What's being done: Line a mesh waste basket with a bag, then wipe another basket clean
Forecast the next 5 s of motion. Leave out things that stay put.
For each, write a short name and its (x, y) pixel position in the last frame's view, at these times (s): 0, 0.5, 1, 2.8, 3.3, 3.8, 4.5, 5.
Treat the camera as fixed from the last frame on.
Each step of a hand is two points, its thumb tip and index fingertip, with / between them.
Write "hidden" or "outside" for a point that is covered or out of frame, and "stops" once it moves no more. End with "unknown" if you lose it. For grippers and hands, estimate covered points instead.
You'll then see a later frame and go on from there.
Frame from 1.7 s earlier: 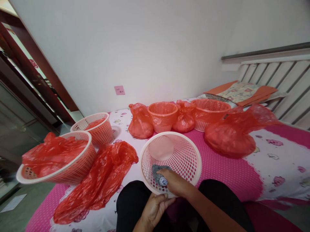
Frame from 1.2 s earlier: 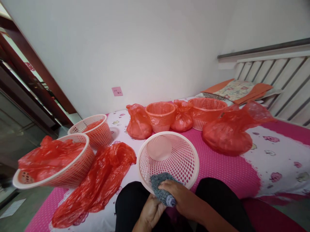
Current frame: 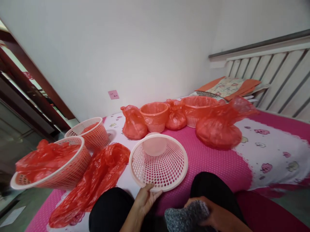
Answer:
empty pink mesh basket: (158, 161) (155, 159) (154, 156) (157, 159) (157, 163) stops
gray cleaning cloth: (185, 216) (186, 210) (185, 206) (164, 157) (151, 164) (151, 161) (150, 162) (149, 162)
left hand: (155, 183)/(154, 179) (155, 182)/(153, 176) (158, 185)/(152, 174) (161, 188)/(158, 178) (159, 192)/(157, 186) (161, 190)/(157, 179) (160, 191)/(157, 182) (159, 191)/(157, 182)
right hand: (200, 226)/(185, 211) (200, 215)/(192, 204) (197, 212)/(190, 202) (168, 160)/(163, 151) (157, 163)/(151, 159) (155, 173)/(147, 164) (151, 168)/(148, 160) (146, 167)/(149, 167)

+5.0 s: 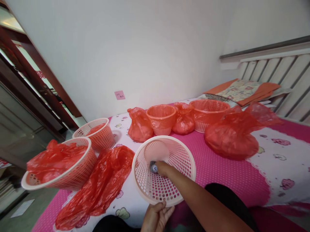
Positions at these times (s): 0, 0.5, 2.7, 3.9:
empty pink mesh basket: (164, 169) (163, 169) (162, 166) (175, 168)
gray cleaning cloth: (155, 168) (156, 172) (160, 203) (172, 200)
left hand: (166, 202)/(164, 190) (166, 202)/(164, 190) (163, 200)/(160, 190) (164, 188)/(166, 191)
right hand: (152, 172)/(155, 172) (162, 180)/(157, 177) (173, 221)/(158, 205) (186, 213)/(167, 200)

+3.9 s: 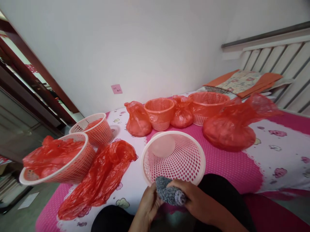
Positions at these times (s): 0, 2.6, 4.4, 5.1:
empty pink mesh basket: (172, 160) (168, 159) stops
gray cleaning cloth: (169, 191) hidden (165, 185) (173, 190)
left hand: (162, 180)/(164, 183) (167, 190)/(162, 177) (168, 193)/(166, 189) (162, 186)/(156, 191)

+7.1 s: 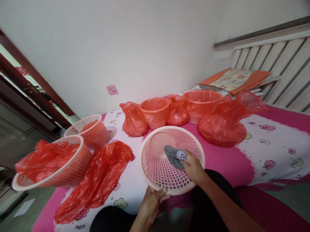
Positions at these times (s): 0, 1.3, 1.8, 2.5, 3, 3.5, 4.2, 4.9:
empty pink mesh basket: (171, 159) (171, 160) (170, 160) (170, 160) (168, 159) (167, 158) (163, 155) (159, 151)
gray cleaning cloth: (175, 157) hidden (159, 157) (160, 168) (161, 181) (161, 182) (165, 189) (160, 185)
left hand: (168, 187)/(165, 178) (167, 186)/(163, 178) (167, 187)/(163, 183) (160, 181)/(161, 178) (153, 176)/(161, 176) (152, 174)/(161, 175) (148, 170)/(156, 180) (156, 177)/(158, 180)

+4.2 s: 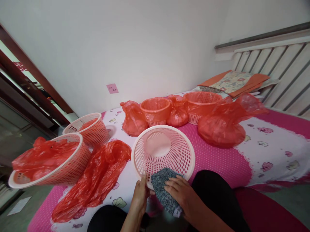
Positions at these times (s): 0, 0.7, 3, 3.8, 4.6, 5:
empty pink mesh basket: (163, 155) (159, 151) (168, 160) (167, 161) (165, 158) (165, 159)
gray cleaning cloth: (165, 189) (160, 185) (158, 156) (158, 166) (161, 183) (161, 188)
left hand: (148, 170)/(156, 180) (156, 177)/(158, 180) (164, 187)/(161, 178) (163, 189)/(158, 178) (156, 181)/(159, 180) (152, 176)/(160, 177)
right hand: (174, 205)/(160, 189) (165, 191)/(156, 181) (155, 161)/(156, 158) (161, 171)/(158, 170) (169, 197)/(162, 191) (169, 207)/(155, 186)

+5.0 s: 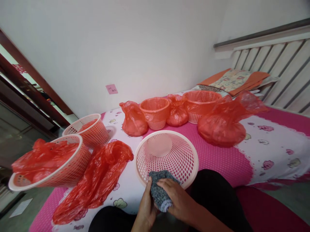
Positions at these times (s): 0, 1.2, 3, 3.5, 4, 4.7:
empty pink mesh basket: (166, 159) (169, 155) (175, 163) (174, 162) (174, 160) (172, 160)
gray cleaning cloth: (161, 188) (174, 185) hidden (165, 169) (167, 182) (171, 192)
left hand: (153, 177)/(160, 177) (157, 177)/(159, 178) (170, 192)/(166, 184) (170, 192)/(166, 185) (171, 194)/(167, 178) (162, 181)/(167, 182)
right hand: (169, 207)/(155, 186) (181, 199)/(168, 184) unknown

